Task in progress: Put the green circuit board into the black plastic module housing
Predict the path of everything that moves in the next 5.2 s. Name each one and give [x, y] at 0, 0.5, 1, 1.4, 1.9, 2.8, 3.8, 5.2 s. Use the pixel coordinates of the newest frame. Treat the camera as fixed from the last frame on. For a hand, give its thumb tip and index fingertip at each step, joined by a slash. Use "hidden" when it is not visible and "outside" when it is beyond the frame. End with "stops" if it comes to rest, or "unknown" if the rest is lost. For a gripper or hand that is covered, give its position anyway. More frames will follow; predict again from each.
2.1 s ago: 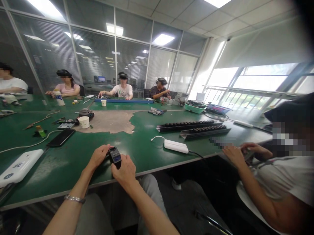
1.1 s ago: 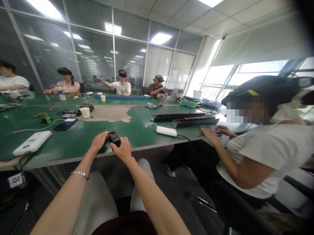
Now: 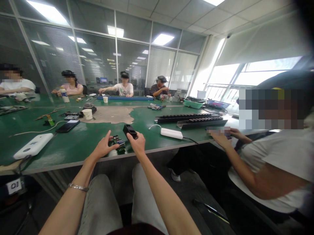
black plastic module housing: [130, 132] [131, 138] [128, 135] [120, 135] [118, 141] [119, 134] [127, 135] [120, 132]
left hand: [117, 144]/[110, 131] [121, 152]/[112, 130] [121, 151]/[112, 131] [120, 151]/[110, 130] [111, 146]/[103, 130] [115, 151]/[106, 131] [120, 152]/[113, 134] [110, 142]/[111, 133]
right hand: [129, 134]/[132, 133] [130, 143]/[135, 139] [129, 136]/[132, 138] [121, 138]/[125, 139] [116, 143]/[123, 141] [119, 137]/[124, 134] [128, 138]/[131, 138] [120, 137]/[125, 135]

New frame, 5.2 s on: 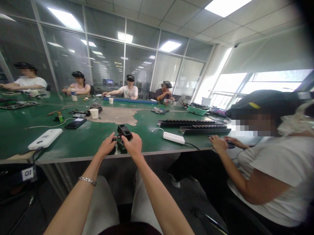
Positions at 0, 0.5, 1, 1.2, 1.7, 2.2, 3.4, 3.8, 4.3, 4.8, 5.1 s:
black plastic module housing: [125, 133] [133, 139] [129, 134] [124, 136] [122, 142] [122, 142] [134, 140] [125, 136] [122, 142] [122, 138] [132, 133]
right hand: [124, 137]/[129, 136] [132, 144]/[138, 141] [130, 136]/[133, 137] [125, 138]/[129, 138] [121, 146]/[127, 143] [121, 146]/[127, 143] [134, 143]/[138, 141] [126, 138]/[131, 138] [121, 147]/[128, 144] [122, 141]/[128, 140] [133, 138]/[136, 136]

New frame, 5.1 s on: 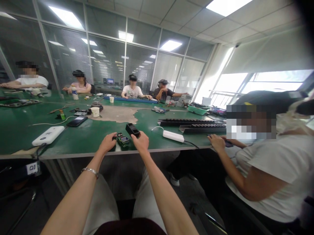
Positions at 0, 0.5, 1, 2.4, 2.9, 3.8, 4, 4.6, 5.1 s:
black plastic module housing: [132, 131] [133, 137] [126, 133] [132, 131] [133, 136] [124, 134] [123, 136] [122, 139] [134, 130]
left hand: [114, 140]/[118, 133] [115, 140]/[119, 135] [115, 140]/[119, 135] [114, 140]/[117, 133] [114, 140]/[118, 133] [114, 139]/[117, 132] [114, 140]/[117, 132] [115, 140]/[117, 132] [124, 149]/[115, 128]
right hand: [133, 135]/[137, 134] [134, 141]/[139, 138] [127, 136]/[131, 137] [134, 134]/[138, 131] [134, 141]/[140, 136] [125, 137]/[129, 136] [124, 139]/[128, 137] [123, 142]/[128, 141] [135, 133]/[138, 134]

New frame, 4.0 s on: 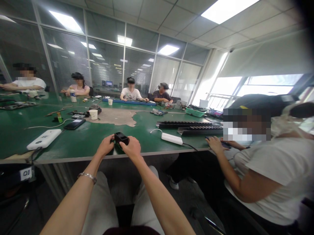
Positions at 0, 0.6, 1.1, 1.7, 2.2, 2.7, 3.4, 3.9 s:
black plastic module housing: [122, 139] [121, 142] [132, 133] [134, 140] [123, 136] [119, 138] [120, 141] [121, 135]
left hand: [112, 143]/[115, 134] [113, 144]/[115, 135] [122, 153]/[114, 131] [124, 150]/[114, 131] [122, 150]/[112, 130] [120, 150]/[110, 129] stops
right hand: [122, 142]/[127, 140] [121, 146]/[127, 144] [133, 136]/[136, 136] [135, 143]/[139, 140] [124, 138]/[128, 138] [119, 141]/[123, 139] [119, 146]/[124, 144] [121, 139]/[125, 136]

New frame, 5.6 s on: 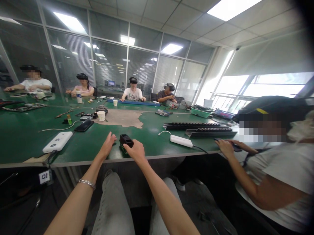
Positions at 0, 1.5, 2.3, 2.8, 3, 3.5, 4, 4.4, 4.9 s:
black plastic module housing: [126, 142] [138, 143] [128, 141] [125, 145] [126, 146] [133, 136] [139, 142] [139, 143] [128, 140]
left hand: [113, 136]/[111, 132] [118, 141]/[118, 142] stops
right hand: [126, 145]/[131, 145] [138, 148]/[144, 142] [127, 144]/[132, 143] [124, 150]/[130, 147] [125, 151]/[131, 148] [133, 141]/[137, 139] [139, 146]/[144, 142] [139, 145]/[142, 144] [128, 143]/[131, 143]

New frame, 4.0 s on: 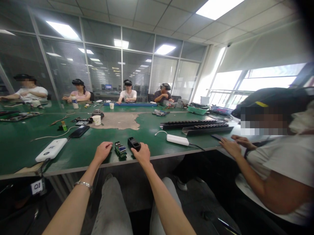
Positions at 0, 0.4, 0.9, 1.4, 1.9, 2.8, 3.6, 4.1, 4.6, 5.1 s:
black plastic module housing: [134, 144] [133, 145] [121, 143] [119, 148] [120, 148] [132, 144] [123, 142] [120, 145] [120, 149] [121, 142]
right hand: [133, 148]/[139, 144] [134, 147]/[137, 145] [122, 145]/[125, 145] [119, 152]/[124, 150] [118, 153]/[125, 149] [132, 148]/[139, 142] [124, 144]/[127, 144] [119, 148]/[125, 146] [118, 154]/[126, 147] [122, 145]/[126, 142]

